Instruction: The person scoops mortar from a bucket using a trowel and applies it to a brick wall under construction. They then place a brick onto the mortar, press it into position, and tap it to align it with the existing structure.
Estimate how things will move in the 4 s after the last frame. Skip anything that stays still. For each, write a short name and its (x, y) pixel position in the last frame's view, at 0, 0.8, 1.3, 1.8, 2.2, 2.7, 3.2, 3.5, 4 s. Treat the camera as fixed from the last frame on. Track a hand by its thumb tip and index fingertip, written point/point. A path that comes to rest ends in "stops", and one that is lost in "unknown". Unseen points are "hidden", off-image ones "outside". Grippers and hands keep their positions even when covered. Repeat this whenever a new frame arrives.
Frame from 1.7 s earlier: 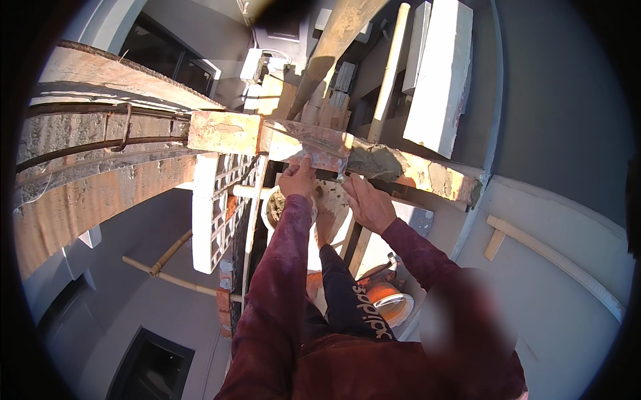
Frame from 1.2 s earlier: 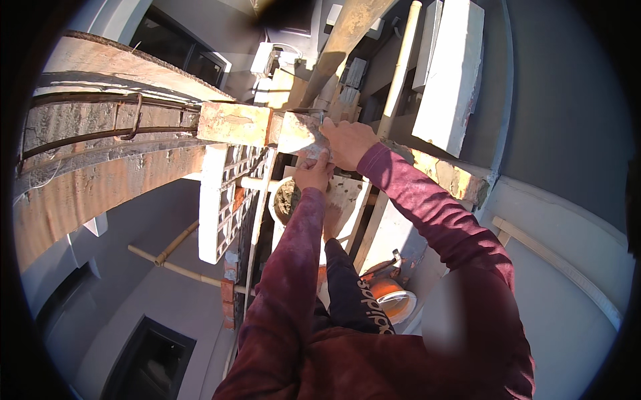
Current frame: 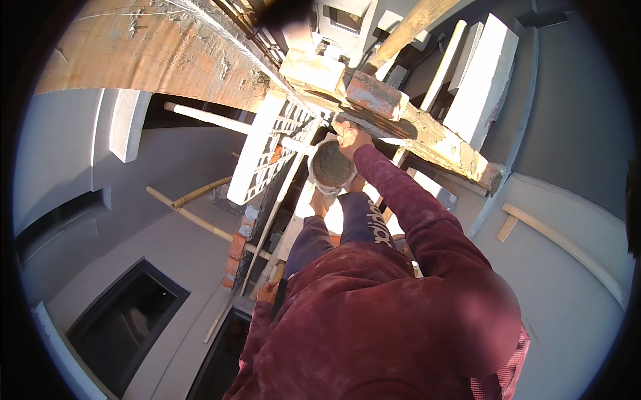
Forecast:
metal trowel with wooden handle: (369, 122) (374, 119) (402, 125) (398, 114) (422, 200) (368, 242) (337, 263) (356, 237) (315, 183)
white-rimmed mortar bucket: (332, 165) (332, 165) (332, 165) (332, 165) (332, 165) (332, 165) (330, 162) (333, 165) (293, 226)
left hand: (277, 282)/(275, 279) (279, 296)/(279, 293) (268, 292)/(268, 289) (258, 275)/(257, 272) (252, 241)/(251, 239) (298, 196)/(296, 195) (317, 171)/(311, 174) (323, 166)/(315, 170) (268, 211)/(261, 215)
right hand: (347, 137)/(351, 129) (368, 145)/(372, 138) (409, 159)/(415, 148) (401, 151)/(408, 141) (404, 225)/(407, 226) (357, 271)/(356, 268) (332, 290)/(330, 289) (352, 272)/(358, 267) (329, 229)/(334, 216)

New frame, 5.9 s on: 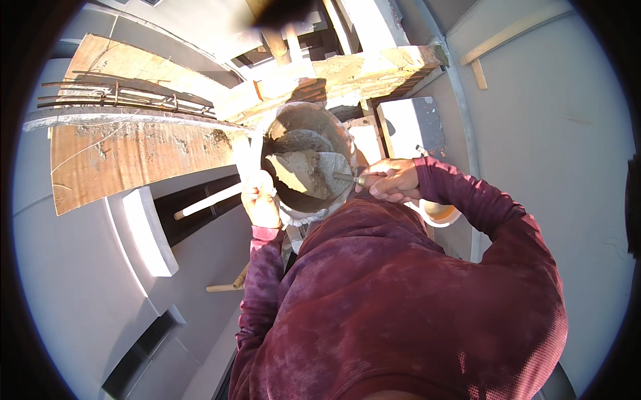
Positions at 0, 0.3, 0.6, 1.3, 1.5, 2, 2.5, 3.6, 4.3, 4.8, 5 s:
metal trowel with wooden handle: (320, 174) (353, 110) (385, 61) (386, 65) (387, 69) (367, 58) (384, 71) (330, 120) (351, 132) (337, 152) (349, 134)
white-rimmed mortar bucket: (306, 163) (306, 159) (284, 180) (288, 183) (297, 170) (295, 167) (296, 175) (325, 126) (334, 132) (324, 127) (334, 119)
left hand: (267, 180)/(267, 179) (271, 186)/(271, 189) (257, 223)/(256, 220) (263, 236)/(261, 232) (268, 222)/(269, 223) (267, 216)/(270, 223) (270, 224)/(274, 231) (284, 141)/(285, 141) (303, 119)/(304, 124) (285, 125)/(284, 121) (290, 126)/(288, 125)
right hand: (373, 193)/(365, 193) (412, 130)/(397, 130) (427, 79)/(415, 75) (404, 86)/(407, 90) (401, 85)/(406, 92) (391, 69)/(386, 62) (410, 68)/(410, 68) (368, 129)/(359, 115) (379, 161)/(382, 159) (379, 172)/(387, 174) (400, 153)/(387, 155)

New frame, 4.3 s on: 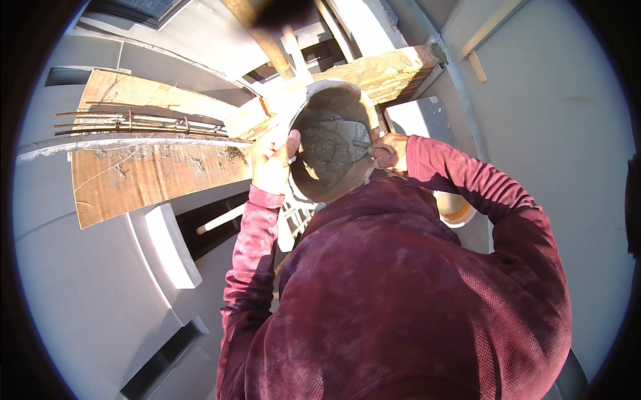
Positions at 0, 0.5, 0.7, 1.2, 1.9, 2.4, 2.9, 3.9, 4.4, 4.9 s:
metal trowel with wooden handle: (349, 140) (333, 161) (346, 143) (401, 68) (403, 69) (380, 83) (369, 72) (348, 88) (375, 86) (372, 86)
white-rimmed mortar bucket: (330, 142) (322, 136) (333, 129) (306, 158) (321, 168) (323, 164) (313, 182) (316, 184) (313, 175) (314, 168)
left hand: (295, 133)/(298, 138) (282, 140)/(281, 137) (290, 140)/(288, 139) (277, 171)/(279, 177) (292, 182)/(295, 186) (297, 179)/(298, 185) (287, 199)/(288, 211) (292, 204)/(287, 206) (289, 195)/(283, 200) (281, 183)/(280, 191)
right hand: (378, 167)/(382, 164) (375, 177)/(384, 178) (398, 157)/(386, 159) (442, 84)/(431, 81) (420, 80)/(417, 93) (390, 96)/(392, 107) (387, 69)/(392, 67) (364, 109)/(367, 110) (381, 107)/(384, 105) (396, 103)/(397, 103)

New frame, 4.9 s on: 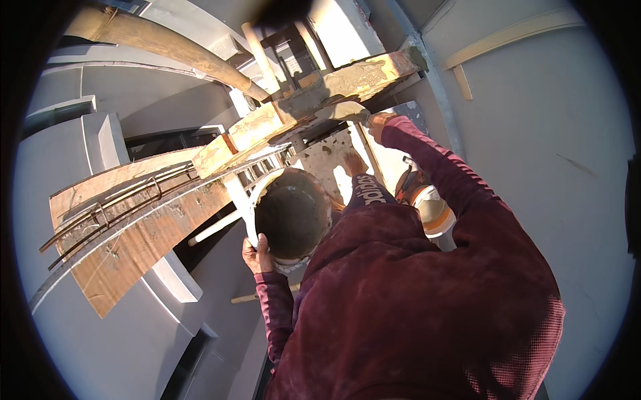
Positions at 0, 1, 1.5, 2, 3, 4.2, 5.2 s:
metal trowel with wooden handle: (346, 112) (324, 166) (342, 188) (323, 213) (331, 158) (371, 78) (380, 90)
white-rimmed mortar bucket: (290, 215) (286, 210) (296, 221) (303, 232) (302, 168) (303, 186) (312, 185)
left hand: (261, 235)/(262, 243) (251, 214)/(251, 216) (264, 209)/(264, 207) (286, 220)/(286, 216) (265, 176)/(267, 172) (275, 195)/(272, 199) (288, 192)/(286, 194)
right hand: (372, 131)/(374, 128) (378, 183)/(368, 166) (369, 210)/(367, 178) (342, 236)/(347, 232) (340, 203)/(342, 196) (379, 112)/(361, 108) (385, 108)/(382, 118)

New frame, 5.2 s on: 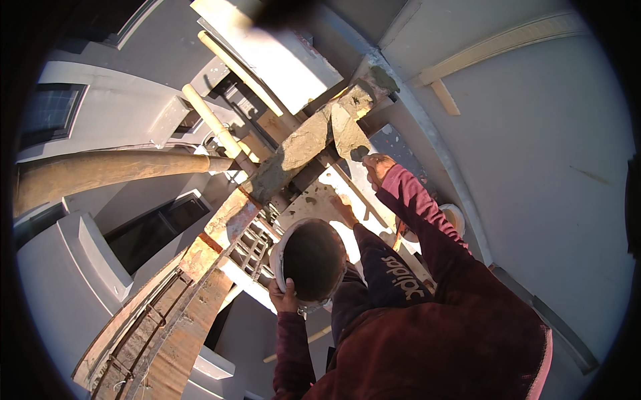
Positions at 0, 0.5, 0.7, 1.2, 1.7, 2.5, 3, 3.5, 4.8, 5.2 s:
metal trowel with wooden handle: (351, 135) (363, 124) (359, 126) (352, 126) (339, 147) (322, 136) (361, 85) (384, 186) (397, 181) (397, 181)
white-rimmed mortar bucket: (311, 261) (316, 269) (318, 268) (320, 263) (322, 269) (326, 266) (320, 267) (331, 237) (387, 171) (387, 171)
red clay brick: hidden hidden hidden hidden hidden hidden hidden hidden (392, 276) (384, 295)
left hand: (289, 278)/(287, 279) (293, 287)/(293, 285) (295, 284)/(295, 285) (297, 282)/(296, 287) (297, 287)/(296, 287) (304, 284)/(302, 285) (304, 285)/(300, 282) (303, 246)/(300, 238) (312, 273)/(312, 253) (309, 283)/(309, 267)
right hand: (363, 155)/(362, 166) (379, 142)/(373, 154) (372, 142)/(371, 153) (362, 147)/(364, 153) (354, 170)/(358, 176) (372, 141)/(359, 125) (387, 84)/(385, 77) (411, 218)/(412, 211) (383, 280)/(399, 285) (390, 303)/(389, 307)

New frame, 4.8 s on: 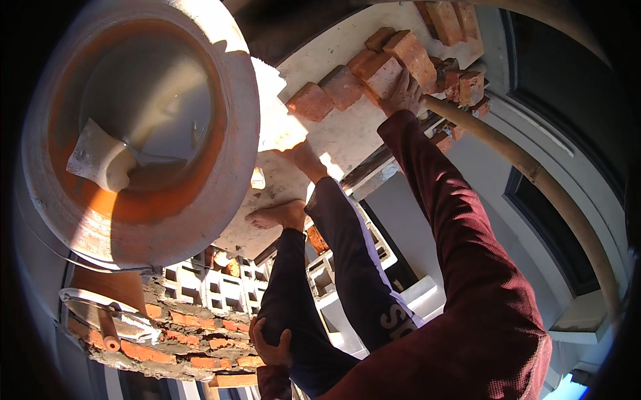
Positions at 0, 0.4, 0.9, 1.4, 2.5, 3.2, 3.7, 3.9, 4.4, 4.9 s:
metal trowel with wooden handle: (106, 325) (106, 325) (106, 325) (106, 325) (106, 325) (106, 357) (187, 393) (189, 393) (184, 397) (188, 390)
red clay brick: (384, 78) (405, 170) (245, 388) (174, 382) (170, 368) (173, 363) (172, 367) (173, 368) (175, 369) (171, 361)
left hand: (289, 333)/(264, 320) (309, 324)/(288, 314) (340, 317)/(311, 302) (317, 334)/(297, 324) (196, 363)/(186, 375) (202, 359)/(190, 371) (201, 361)/(188, 371) (201, 361)/(189, 373) (204, 365)/(191, 373) (203, 359)/(191, 368)
right hand: (384, 100)/(409, 70) (431, 166)/(437, 173) outside/(215, 370) (169, 376)/(175, 388) (84, 305)/(60, 287) (142, 387)/(116, 373) outside/(194, 393) (217, 399)/(196, 390) outside/(193, 392) (214, 395)/(192, 387)

